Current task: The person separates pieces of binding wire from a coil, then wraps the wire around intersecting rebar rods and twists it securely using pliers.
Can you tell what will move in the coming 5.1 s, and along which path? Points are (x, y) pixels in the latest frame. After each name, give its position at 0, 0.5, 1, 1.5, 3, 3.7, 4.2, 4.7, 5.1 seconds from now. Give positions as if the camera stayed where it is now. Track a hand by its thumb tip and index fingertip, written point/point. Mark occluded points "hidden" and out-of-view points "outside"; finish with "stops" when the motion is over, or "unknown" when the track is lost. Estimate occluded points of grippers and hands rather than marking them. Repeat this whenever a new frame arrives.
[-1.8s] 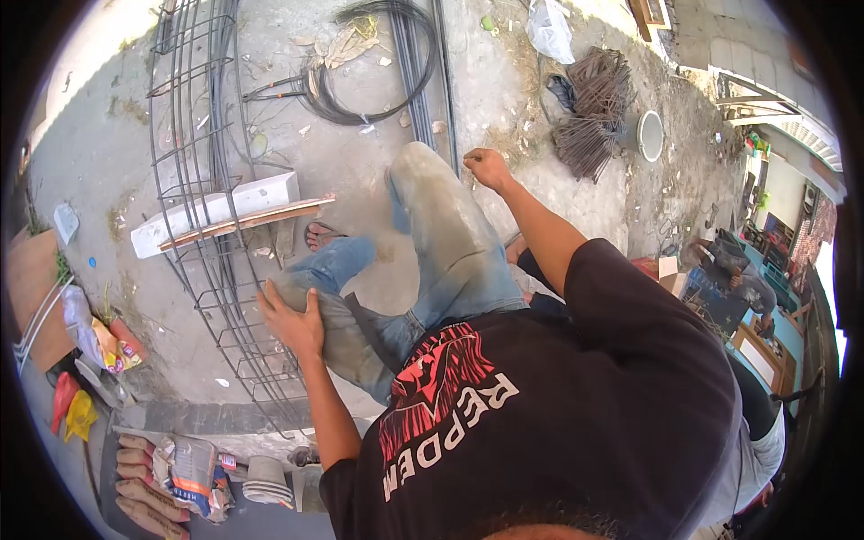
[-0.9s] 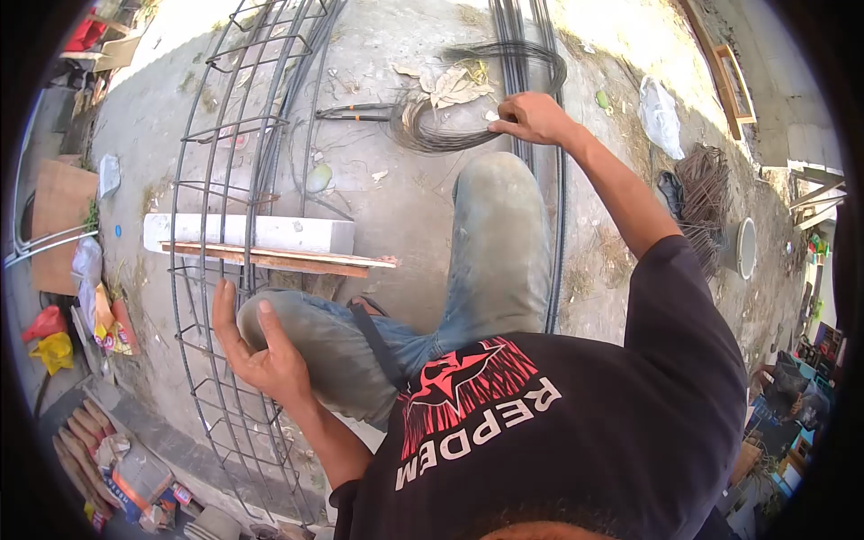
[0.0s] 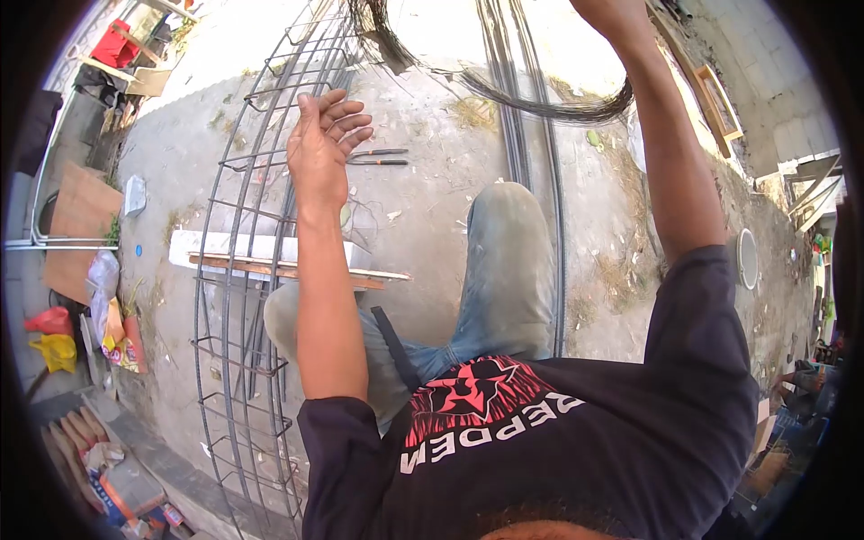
coil of black binding wire: (497, 40) (493, 35) (565, 15) (676, 4) (657, 114) (580, 178) stops
clump of dry beige leaves: (394, 54) (365, 54) (412, 101) (457, 92) stops
single thin strand of binding wire: hidden hidden hidden hidden (153, 200) (194, 332) (219, 429) (260, 292) (250, 210)
left hand: (337, 99)/(350, 99) (396, 59)/(371, 58) (393, 102)/(391, 115) (444, 114)/(427, 116) (82, 277)/(112, 275) (71, 273)/(95, 241) (94, 359)/(101, 326) (128, 365)/(141, 329) (188, 199)/(194, 204)

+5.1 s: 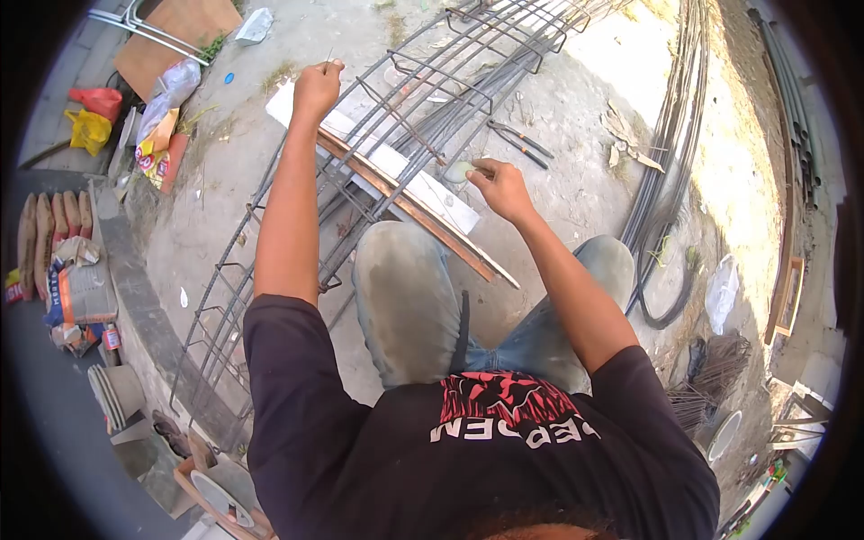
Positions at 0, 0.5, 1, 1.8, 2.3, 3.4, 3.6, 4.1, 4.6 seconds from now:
left hand: (340, 64)/(340, 72) (353, 87)/(340, 91) (353, 89)/(339, 92) (352, 88)/(338, 92) (305, 54)/(319, 68) unknown
right hand: (470, 176)/(477, 166) (435, 170)/(444, 175) (439, 166)/(449, 162) (435, 177)/(447, 173) (463, 227)/(477, 182) unknown

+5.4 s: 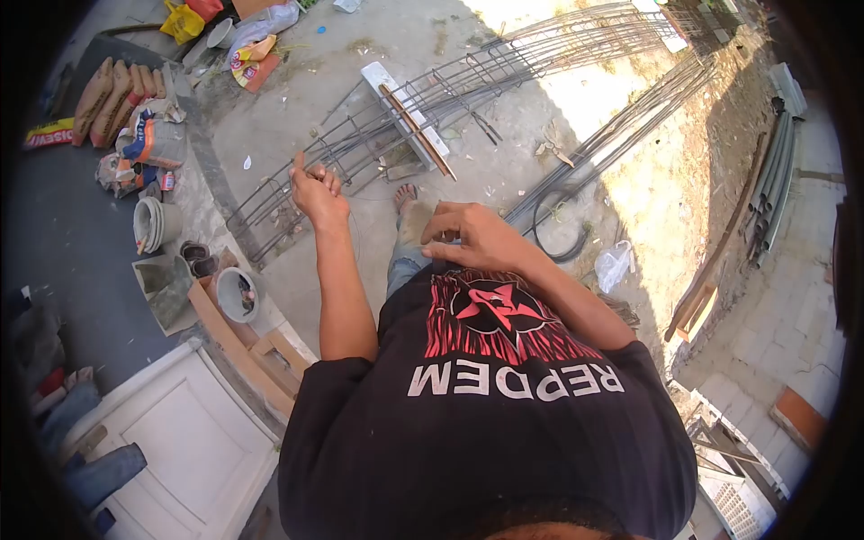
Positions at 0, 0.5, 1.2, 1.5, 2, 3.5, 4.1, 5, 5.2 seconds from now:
single thin strand of binding wire: (371, 209) (403, 165) (417, 177) (404, 162) (455, 163) (464, 238) (516, 179) (577, 206) (605, 182)
left hand: (297, 165)/(306, 149) (356, 121)/(380, 112) (353, 117)/(381, 117) (316, 124)/(346, 132) (347, 137)/(355, 150) (363, 191)/(372, 199) (466, 106)/(474, 127) (598, 120)/(594, 146) (597, 100)/(601, 118)
right hand: (429, 256)/(433, 237) (438, 197)/(429, 202) (435, 203)/(428, 207) (475, 175)/(472, 168) (559, 160)/(558, 158) (551, 258)/(552, 262) (531, 230)/(536, 220) (557, 253)/(546, 257) (608, 223)/(592, 224)

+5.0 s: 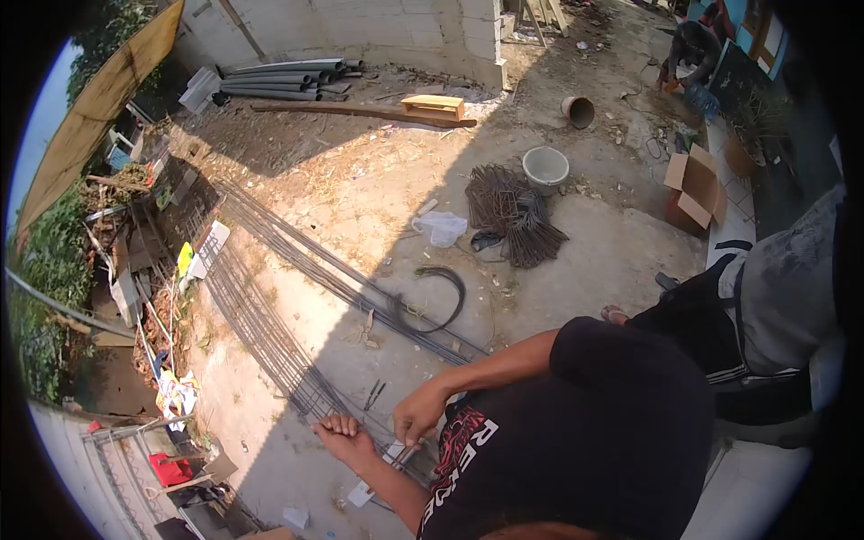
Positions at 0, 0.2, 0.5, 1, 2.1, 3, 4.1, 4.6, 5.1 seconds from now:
single thin strand of binding wire: (374, 429) (346, 415) (355, 425) (333, 415) (335, 430) (386, 455) (373, 452) (381, 459) (363, 478)
left hand: (308, 425)/(327, 427) (295, 439)/(305, 431) (290, 419)/(304, 418) (270, 420)/(281, 407) (340, 434)/(365, 425) (370, 494)/(365, 489) (363, 461)/(367, 452) (375, 468)/(380, 461) (364, 478)/(370, 471)
right hand: (412, 443)/(421, 442) (372, 406)/(380, 413) (387, 442)/(399, 444) (369, 425)/(377, 427) (323, 426)/(322, 427) (389, 416)/(391, 413) (376, 446)/(373, 445) (386, 450)/(382, 451) (364, 478)/(363, 476)

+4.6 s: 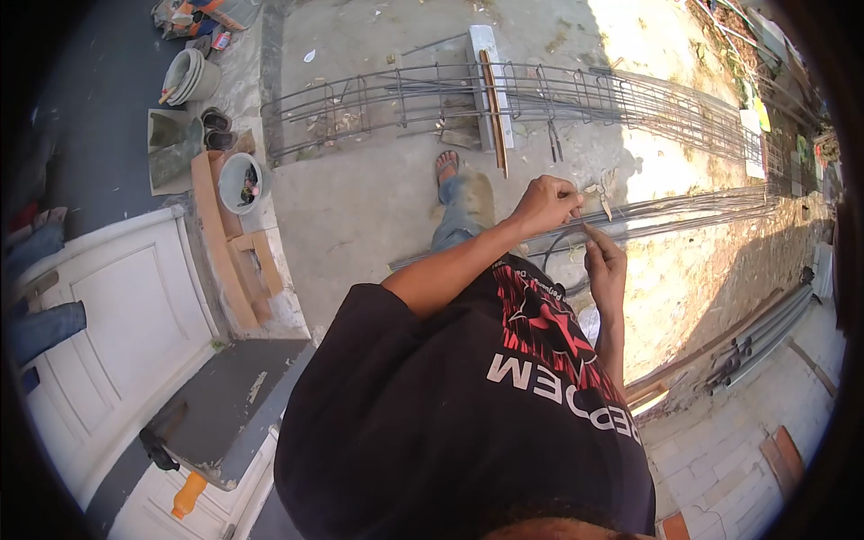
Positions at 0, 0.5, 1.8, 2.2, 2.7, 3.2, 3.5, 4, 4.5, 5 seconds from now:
single thin strand of binding wire: (581, 217) (573, 159) (545, 140) (530, 140) (405, 184) (417, 195) (433, 200) (422, 141) (466, 117) (475, 123)
left hand: (579, 199)/(576, 208) (570, 156)/(567, 166) (507, 146)/(504, 153) (483, 140)/(481, 146) (349, 177)/(337, 189) (344, 187)/(330, 207) (360, 176)/(342, 195) (374, 99)/(369, 103) (464, 47)/(459, 47) (478, 63)/(470, 62)
right hand: (588, 243)/(584, 227) (582, 175)/(578, 166) (591, 145)/(583, 140) (583, 151)/(575, 149) (472, 194)/(469, 190) (501, 213)/(499, 205) (514, 233)/(512, 224) (485, 195)/(483, 191) (473, 215)/(474, 209) (479, 208)/(482, 197)

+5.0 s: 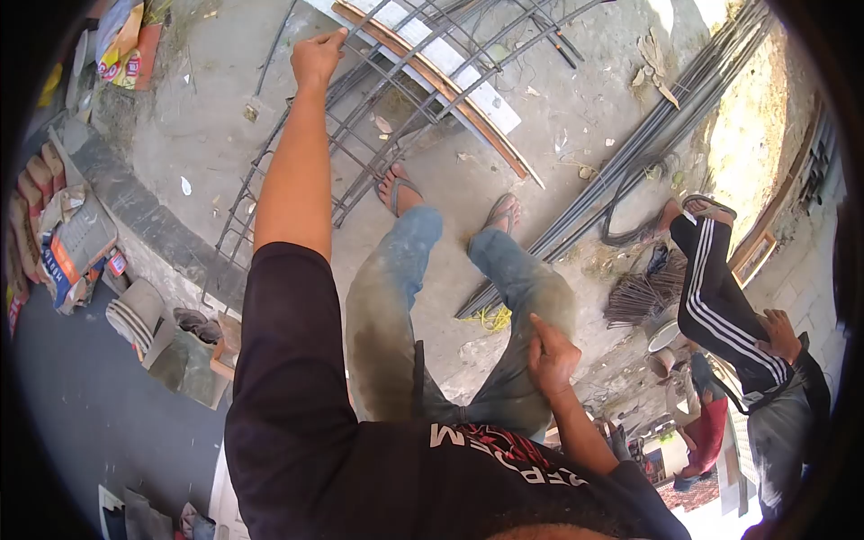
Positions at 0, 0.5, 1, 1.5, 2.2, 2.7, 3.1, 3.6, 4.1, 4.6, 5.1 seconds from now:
single thin strand of binding wire: (439, 175) (407, 96) (336, 30) (337, 36) (329, 25) (330, 2) (327, 6) (330, 4) (337, 34) (341, 31) (352, 46)
right hand: (536, 334)/(534, 317) (479, 186)/(470, 167) (358, 51)/(356, 38) (346, 49)/(348, 45) (329, 11)/(331, 10) (348, 36)/(345, 22) (373, 48)/(360, 35) (375, 48)/(359, 33) (355, 49)/(350, 41) (360, 48)/(363, 35) (367, 69)/(378, 58)

